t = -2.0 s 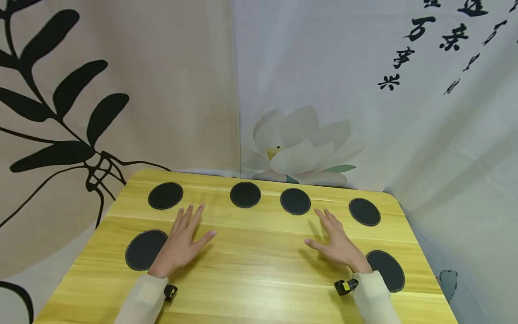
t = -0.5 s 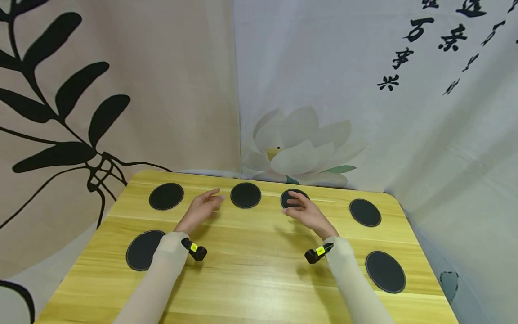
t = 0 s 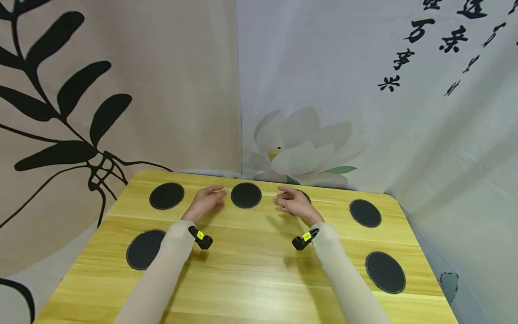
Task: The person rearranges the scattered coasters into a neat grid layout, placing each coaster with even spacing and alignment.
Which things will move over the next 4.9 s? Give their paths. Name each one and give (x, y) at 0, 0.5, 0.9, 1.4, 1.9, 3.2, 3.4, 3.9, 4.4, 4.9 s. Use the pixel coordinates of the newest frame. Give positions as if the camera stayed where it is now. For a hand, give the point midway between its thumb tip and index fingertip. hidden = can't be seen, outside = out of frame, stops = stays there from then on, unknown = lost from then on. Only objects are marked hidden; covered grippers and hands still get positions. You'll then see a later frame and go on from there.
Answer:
round black coaster: (246, 195) (246, 195) (246, 195) (246, 196) (246, 197) (248, 205) (248, 207) (246, 219) (243, 228) (242, 229)
left hand: (220, 188) (226, 188) (228, 189) (230, 194) (230, 195) (229, 203) (228, 205) (225, 216) (223, 225) (223, 227)
right hand: (271, 193) (264, 192) (259, 192) (253, 195) (254, 196) (259, 204) (258, 206) (257, 218) (255, 226) (254, 227)

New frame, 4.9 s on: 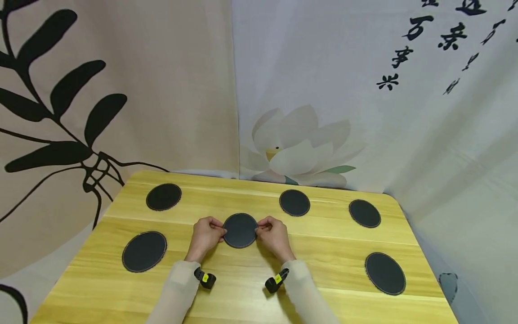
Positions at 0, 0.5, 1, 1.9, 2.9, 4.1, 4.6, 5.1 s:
round black coaster: (240, 230) (238, 232) (238, 237) (224, 241) stops
left hand: (220, 228) (220, 229) (221, 226) (239, 204) (264, 193) (279, 198) (278, 199) (275, 200)
right hand: (252, 228) (251, 230) (252, 227) (271, 209) (302, 197) (301, 202) stops

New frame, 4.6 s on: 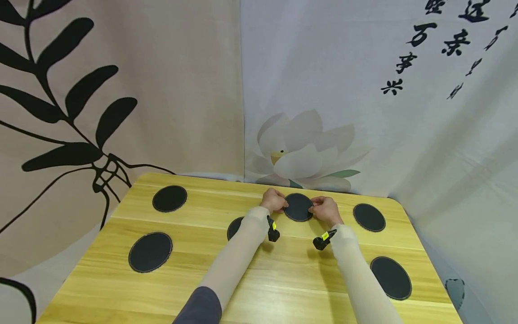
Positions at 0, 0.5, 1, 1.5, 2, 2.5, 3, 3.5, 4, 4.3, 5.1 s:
round black coaster: (298, 207) (296, 209) (291, 210) (286, 214) (283, 220) (281, 228) (281, 234) stops
left hand: (282, 201) (279, 202) (273, 205) (269, 207) (266, 213) (264, 220) (261, 226) (262, 229) (263, 227) (257, 221) (211, 215)
right hand: (305, 205) (304, 206) (300, 206) (296, 209) (292, 216) (290, 224) (290, 230) (288, 232) (288, 231) (286, 227) (256, 222)

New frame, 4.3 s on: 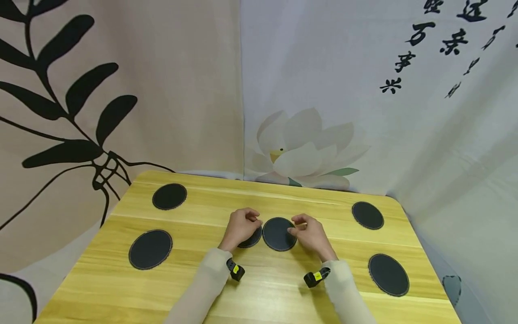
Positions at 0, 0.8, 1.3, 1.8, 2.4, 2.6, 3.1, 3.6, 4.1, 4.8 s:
round black coaster: (151, 249) (151, 249) (151, 249) (151, 249) (151, 249) (151, 249) (151, 249) (153, 251) (153, 250) (165, 244)
left hand: (256, 219) (211, 213) (183, 219) (141, 221) (125, 230) (126, 234) (130, 239) (135, 242) (135, 243) (145, 237)
right hand: (285, 225) (255, 219) (242, 221) (224, 225) (194, 235) (186, 237) (173, 240) (170, 244) (167, 247) (179, 240)

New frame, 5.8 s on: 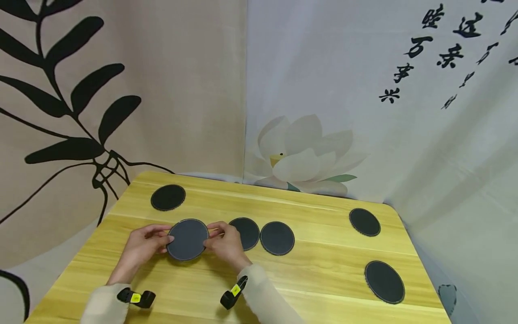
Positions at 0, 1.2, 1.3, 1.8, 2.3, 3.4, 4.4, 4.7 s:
round black coaster: (188, 239) (223, 238) (225, 238) (239, 239) (253, 240) (286, 235) (311, 237) (314, 240)
left hand: (168, 232) (204, 230) (206, 230) (220, 231) (234, 231) (269, 226) (292, 228) (293, 231)
right hand: (200, 236) (235, 235) (237, 235) (249, 235) (263, 235) (297, 232) (321, 234) (323, 237)

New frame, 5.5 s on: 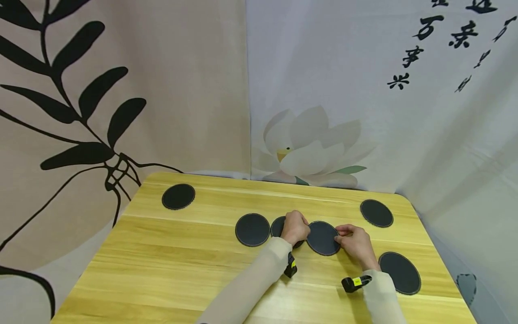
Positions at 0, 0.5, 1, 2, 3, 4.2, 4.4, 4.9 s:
round black coaster: (178, 196) (178, 196) (178, 196) (178, 196) (181, 196) (186, 202) (188, 204) (191, 209)
left hand: (303, 229) (304, 226) (288, 210) (226, 190) (180, 193) (185, 201) (186, 203) (189, 207)
right hand: (331, 233) (330, 230) (319, 220) (265, 214) (245, 230) stops

